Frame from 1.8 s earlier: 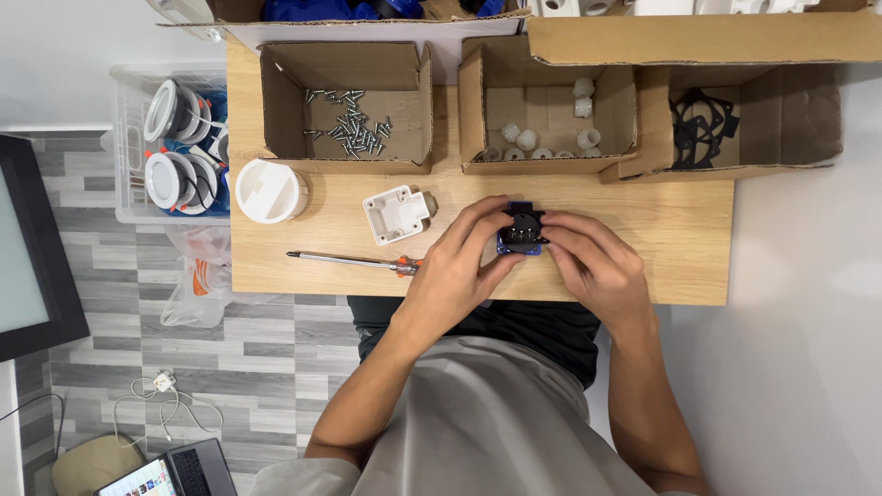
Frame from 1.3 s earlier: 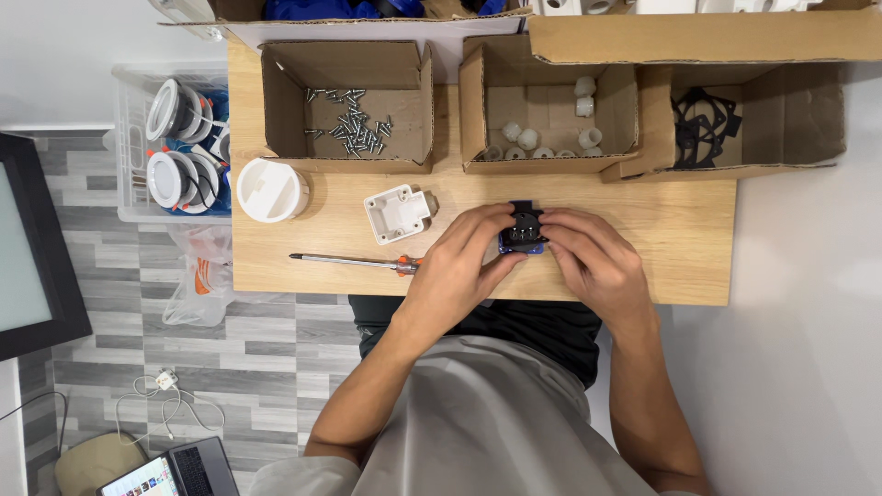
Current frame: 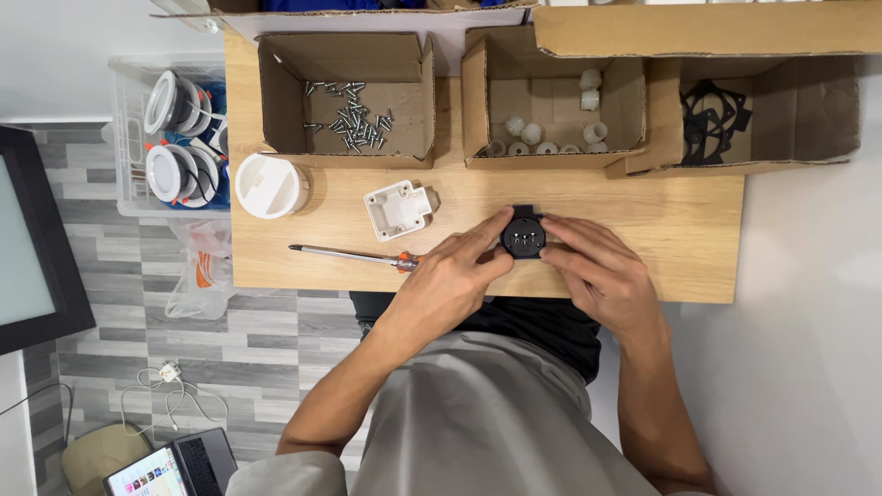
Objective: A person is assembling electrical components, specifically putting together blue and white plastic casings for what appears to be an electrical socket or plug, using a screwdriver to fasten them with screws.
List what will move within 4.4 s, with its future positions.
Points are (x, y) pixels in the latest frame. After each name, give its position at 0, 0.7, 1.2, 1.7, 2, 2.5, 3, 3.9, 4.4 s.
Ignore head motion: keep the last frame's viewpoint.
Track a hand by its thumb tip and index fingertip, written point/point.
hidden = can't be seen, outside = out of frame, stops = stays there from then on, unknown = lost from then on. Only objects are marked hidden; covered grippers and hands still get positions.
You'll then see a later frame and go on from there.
blue socket with black terminal block: (524, 236) (525, 238) (522, 242) (522, 251) (525, 258) (531, 274) (531, 271) (580, 263) (586, 262)
black rubber gasket: (524, 231) (525, 237) (522, 242) (522, 253) (525, 261) (531, 275) (532, 271) (580, 262) (584, 261)
white plastic casing: (398, 211) (398, 211) (398, 211) (398, 211) (398, 211) (398, 211) (398, 211) (398, 211) (478, 227)
left hand: (495, 260)/(501, 261) (515, 263)/(506, 242) (508, 263)/(513, 227) (505, 255)/(518, 244) (507, 254)/(514, 251) (535, 309)/(524, 242) (532, 309)/(523, 245) (418, 250)/(379, 193) (477, 264)/(469, 206)
right hand: (549, 252)/(540, 255) (557, 237)/(549, 226) (544, 234)/(539, 227) (546, 246)/(547, 239) (547, 252)/(545, 244) (553, 254)/(548, 248) (567, 256)/(552, 238) (612, 285)/(597, 229) (607, 299)/(603, 213)

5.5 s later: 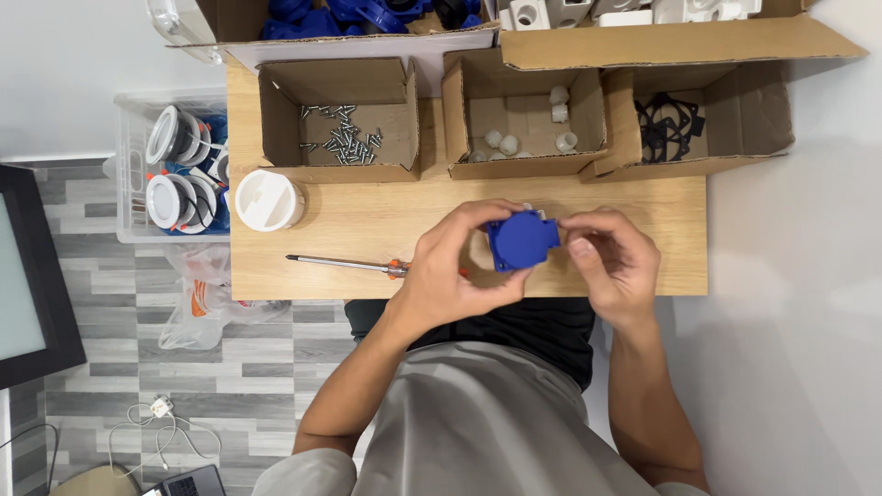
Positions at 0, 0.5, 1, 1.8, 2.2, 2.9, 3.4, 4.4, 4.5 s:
orange-handled screwdriver: (376, 267) (376, 267) (376, 267) (376, 267) (376, 267) (376, 267) (376, 267) (412, 289) (422, 286)
left hand: (536, 268)/(517, 210) (531, 249)/(518, 207) (528, 252)/(521, 209) (525, 254)/(523, 214) (522, 251)/(525, 225) (521, 253)/(518, 231) (521, 269)/(522, 232) (416, 305)/(421, 278) (418, 306)/(410, 277)
right hand: (571, 237)/(564, 220) (538, 232)/(540, 208) (538, 230)/(536, 214) (538, 231)/(534, 220) (533, 228)/(530, 224) (541, 228)/(536, 208) (543, 226)/(539, 207) (463, 317)/(452, 298) (483, 308)/(471, 290)

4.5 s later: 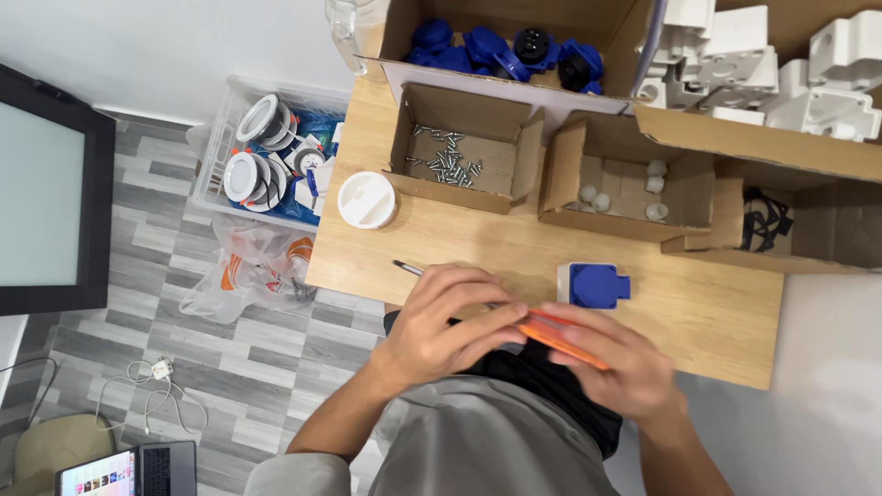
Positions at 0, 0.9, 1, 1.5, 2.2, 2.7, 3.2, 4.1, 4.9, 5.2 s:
orange-handled screwdriver: (504, 316) (515, 146) (512, 146) (551, 140) (734, 247) (740, 264) (745, 272) (789, 300) (750, 258) (729, 250)
small silver screw: hidden hidden hidden (434, 116) (520, 198) (526, 212) (535, 221) (590, 262) (646, 285) (644, 282)
left hand: (518, 335)/(519, 306) (512, 271)/(510, 263) (513, 271)/(511, 263) (515, 279)/(510, 266) (530, 212)/(518, 178) (530, 215)/(531, 205) (538, 223)/(534, 214) (585, 259)/(586, 255) (624, 329)/(618, 262) (620, 321)/(613, 265)
right hand: (560, 351)/(562, 332) (556, 156)/(573, 134) (552, 156)/(568, 132) (604, 155)/(627, 133) (877, 292)/outside outside outside/(832, 291) outside/(866, 254) (783, 251)/outside (750, 248)/(834, 184)

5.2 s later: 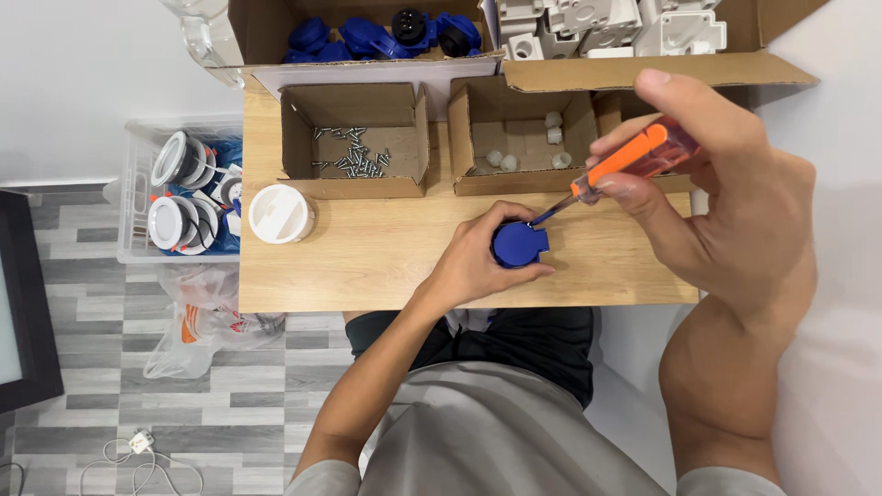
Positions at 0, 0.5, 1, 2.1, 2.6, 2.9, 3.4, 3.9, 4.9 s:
orange-handled screwdriver: (604, 176) (599, 170) (597, 174) (595, 183) (591, 177) (596, 187) (596, 182) (592, 203) (586, 183)
right hand: (612, 169)/(654, 89) (569, 164)/(635, 66) (570, 161)/(611, 87) (613, 196)/(619, 79) (540, 201)/(604, 101) (621, 201)/(619, 101) (537, 182)/(609, 102) (615, 211)/(582, 144) (531, 194)/(590, 115)

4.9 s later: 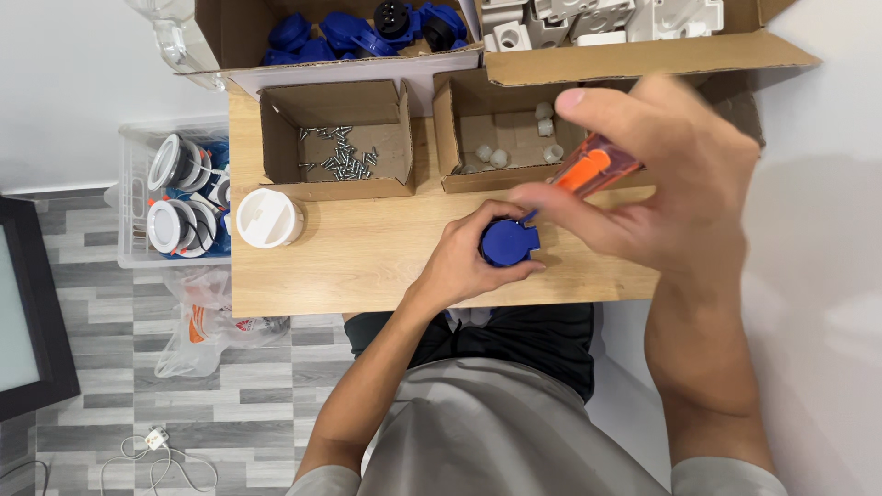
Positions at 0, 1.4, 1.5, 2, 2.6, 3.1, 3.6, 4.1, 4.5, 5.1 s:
orange-handled screwdriver: (568, 180) (568, 202) (569, 199) (566, 179) (570, 215) (573, 178) (564, 186) (572, 192) (563, 189) (561, 208)
right hand: (511, 193)/(569, 109) (591, 212)/(573, 132) (577, 223)/(576, 145) (520, 176)/(576, 132) (610, 211)/(551, 167) (529, 175)/(569, 106) (508, 195)/(556, 123) (554, 209)/(578, 137) (520, 173)/(583, 124) (577, 261)/(608, 152)

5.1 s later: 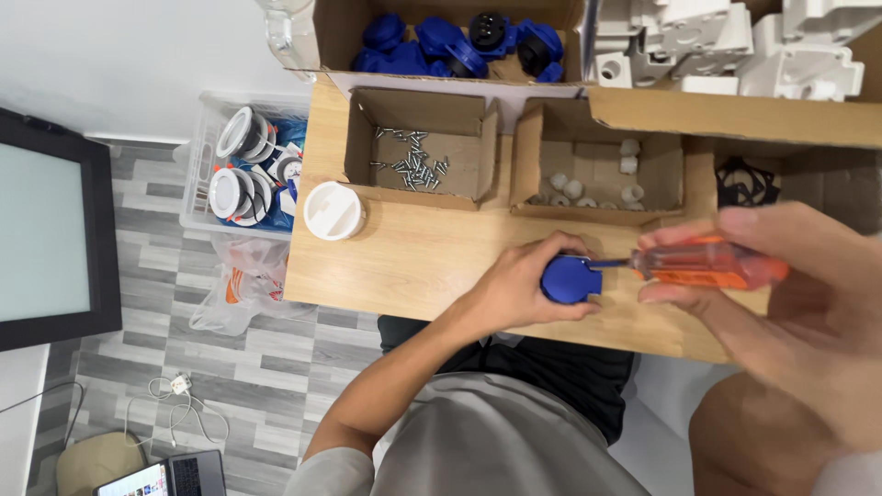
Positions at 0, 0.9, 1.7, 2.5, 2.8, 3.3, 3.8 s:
blue socket with black terminal block: (569, 278) (567, 285) (545, 263) (540, 260) stops
white plastic casing: (562, 278) (557, 293) (539, 272) (530, 266) stops
orange-handled screwdriver: (655, 262) hidden (512, 168) (631, 193) (686, 267) (682, 382) (688, 384)
small silver screw: (586, 263) hidden hidden (558, 244) hidden hidden hidden
small silver screw: hidden hidden (425, 142) (485, 158) (498, 201) (481, 301) (491, 309)
left hand: (594, 316)/(586, 252) (576, 287)/(568, 245) (555, 266)/(546, 232) (564, 288)/(536, 236) (492, 257)/(474, 233) (493, 289)/(491, 276) (502, 294)/(498, 292)

